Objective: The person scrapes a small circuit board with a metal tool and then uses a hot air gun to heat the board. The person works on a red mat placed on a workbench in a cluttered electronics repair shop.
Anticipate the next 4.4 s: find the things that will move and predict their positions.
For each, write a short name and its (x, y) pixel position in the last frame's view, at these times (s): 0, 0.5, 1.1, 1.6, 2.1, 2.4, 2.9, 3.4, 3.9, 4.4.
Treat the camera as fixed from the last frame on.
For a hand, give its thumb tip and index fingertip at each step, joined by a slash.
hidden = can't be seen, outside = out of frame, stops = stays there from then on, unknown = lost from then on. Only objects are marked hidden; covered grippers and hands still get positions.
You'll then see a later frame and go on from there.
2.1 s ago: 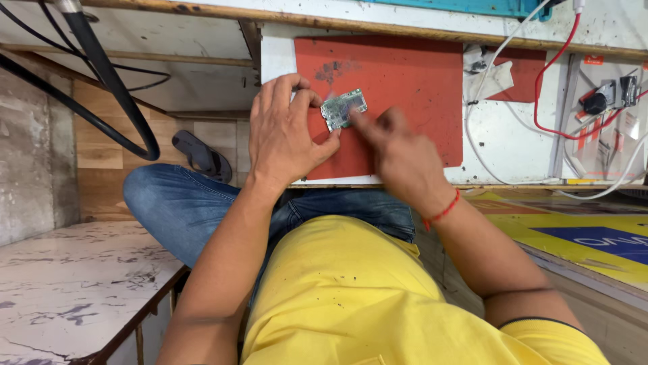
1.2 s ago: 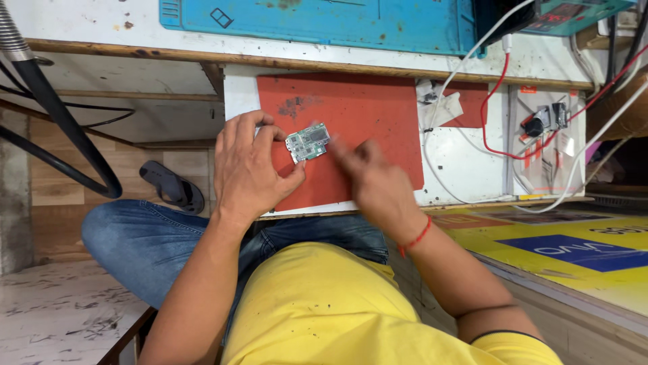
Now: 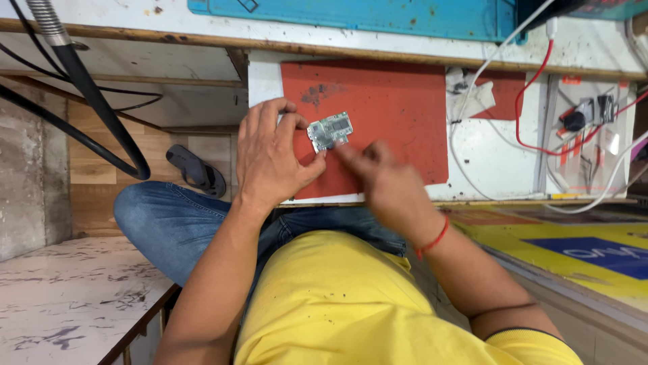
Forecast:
purple-handled cleaning brush: (331, 140) (345, 120) (329, 137) (337, 131) (333, 142) (349, 120) (344, 116) (342, 117) (351, 114) (354, 113)
left hand: (319, 154)/(301, 129) (322, 152)/(304, 127) (324, 144)/(305, 120) (328, 145)/(309, 118) (325, 143)/(304, 109) (323, 144)/(307, 114) (321, 152)/(302, 126) (321, 156)/(302, 126) (321, 153)/(304, 127) (321, 144)/(300, 119)
right hand: (370, 175)/(341, 144) (378, 167)/(359, 130) (369, 166)/(339, 136) (369, 159)/(342, 133) (360, 160)/(332, 129) (380, 150)/(352, 118) (381, 155)/(357, 122) (381, 157)/(356, 128) (387, 159)/(363, 123) (379, 162)/(365, 125)

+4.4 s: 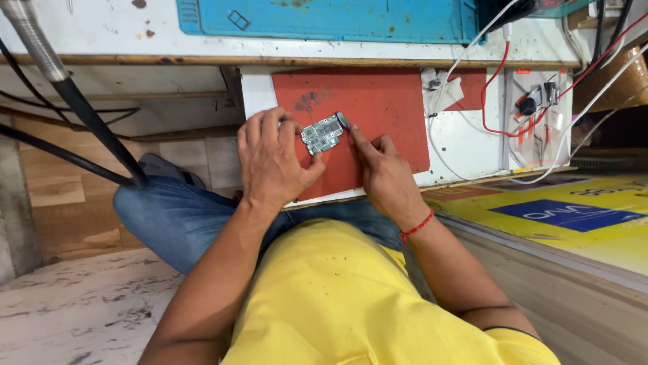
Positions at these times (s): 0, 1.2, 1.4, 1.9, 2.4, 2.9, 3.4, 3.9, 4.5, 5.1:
purple-handled cleaning brush: (345, 123) (331, 141) (329, 135) (334, 127) (336, 126) (331, 131) (330, 133) (318, 139) (333, 117) (317, 144)
right hand: (371, 166)/(356, 134) (358, 168)/(339, 139) (360, 170)/(340, 140) (367, 163)/(345, 133) (372, 161)/(349, 131) (368, 171)/(348, 137) (367, 165)/(340, 133) (358, 170)/(327, 144) (368, 156)/(344, 126) (358, 171)/(329, 147)

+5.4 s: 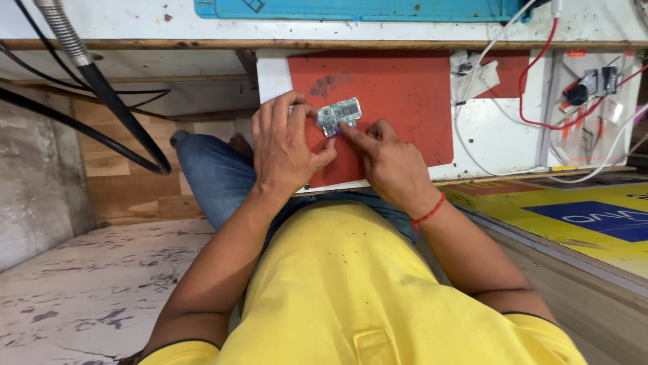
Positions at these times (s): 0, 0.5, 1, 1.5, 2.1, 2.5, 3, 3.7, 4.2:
purple-handled cleaning brush: (335, 129) (332, 111) (337, 97) (330, 116) (338, 124) (334, 109) (353, 101) (348, 106) (343, 104)
left hand: (330, 141)/(313, 115) (333, 141)/(315, 112) (332, 143)/(316, 114) (335, 135)/(315, 104) (332, 141)/(315, 112) (334, 144)/(318, 111) (339, 146)/(325, 109) (338, 143)/(322, 113) (337, 137)/(326, 108)
right hand: (364, 152)/(345, 127) (370, 157)/(341, 123) (369, 141)/(346, 108) (369, 153)/(344, 122) (369, 148)/(346, 119) (369, 146)/(348, 120) (384, 144)/(361, 110) (382, 153)/(360, 122) (381, 153)/(355, 119)

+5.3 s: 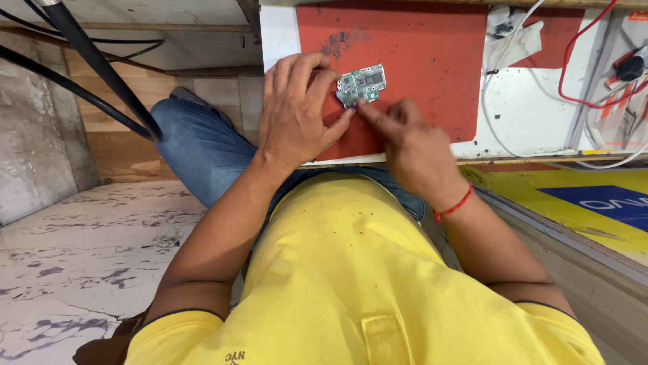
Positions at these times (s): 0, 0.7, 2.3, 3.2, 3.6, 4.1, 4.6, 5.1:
small green circuit board: (361, 85) (362, 113) (361, 155) (371, 99) (370, 100) (370, 97) (367, 100) (369, 95)
purple-handled cleaning brush: (351, 99) (359, 115) hidden (364, 110) (365, 106) (367, 107) (368, 88) (362, 89)
left hand: (347, 114)/(333, 76) (344, 138)/(330, 103) (406, 330)/(322, 208) (356, 125)/(346, 91) (356, 123)/(347, 91) (355, 124)/(347, 91) (356, 124)/(343, 86) (357, 123)/(343, 79)
right hand: (392, 132)/(361, 104) (401, 155)/(372, 121) (527, 146)/(564, 107) (405, 138)/(379, 108) (409, 133)/(383, 101) (405, 137)/(381, 106) (395, 133)/(374, 101) (395, 138)/(373, 102)

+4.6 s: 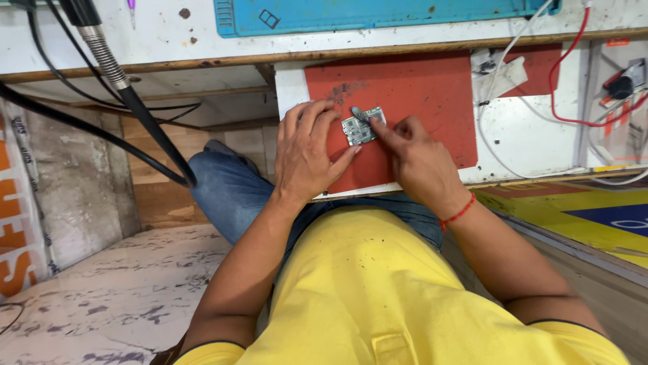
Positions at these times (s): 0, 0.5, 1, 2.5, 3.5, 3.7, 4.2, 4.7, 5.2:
purple-handled cleaning brush: (362, 116) (357, 117) (353, 120) (379, 106) (364, 131) (380, 120) (367, 109) (358, 134) (356, 137)
right hand: (393, 155)/(369, 127) (392, 159)/(367, 129) (389, 162)/(361, 131) (403, 152)/(380, 125) (406, 153)/(380, 130) (408, 156)/(386, 126) (403, 156)/(378, 126) (403, 153)/(375, 127) (398, 154)/(373, 125)

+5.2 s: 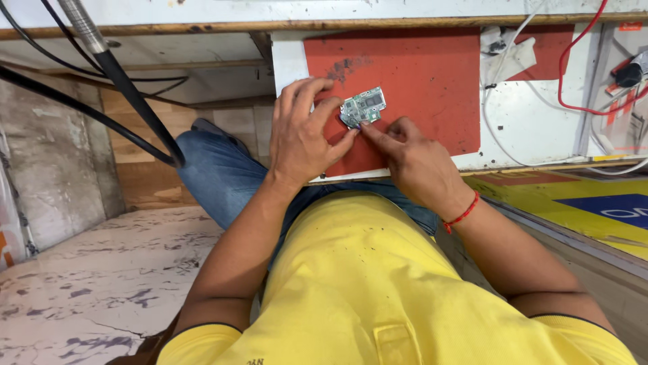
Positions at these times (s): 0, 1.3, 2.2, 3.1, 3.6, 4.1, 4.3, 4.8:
purple-handled cleaning brush: (354, 122) (364, 125) (375, 91) (374, 112) (371, 118) (373, 98) (375, 90) (379, 98)
right hand: (397, 140)/(372, 109) (388, 146)/(364, 110) (403, 143)/(381, 112) (400, 137)/(379, 100) (405, 140)/(381, 107) (406, 140)/(385, 106) (406, 141)/(385, 107) (409, 143)/(390, 112)

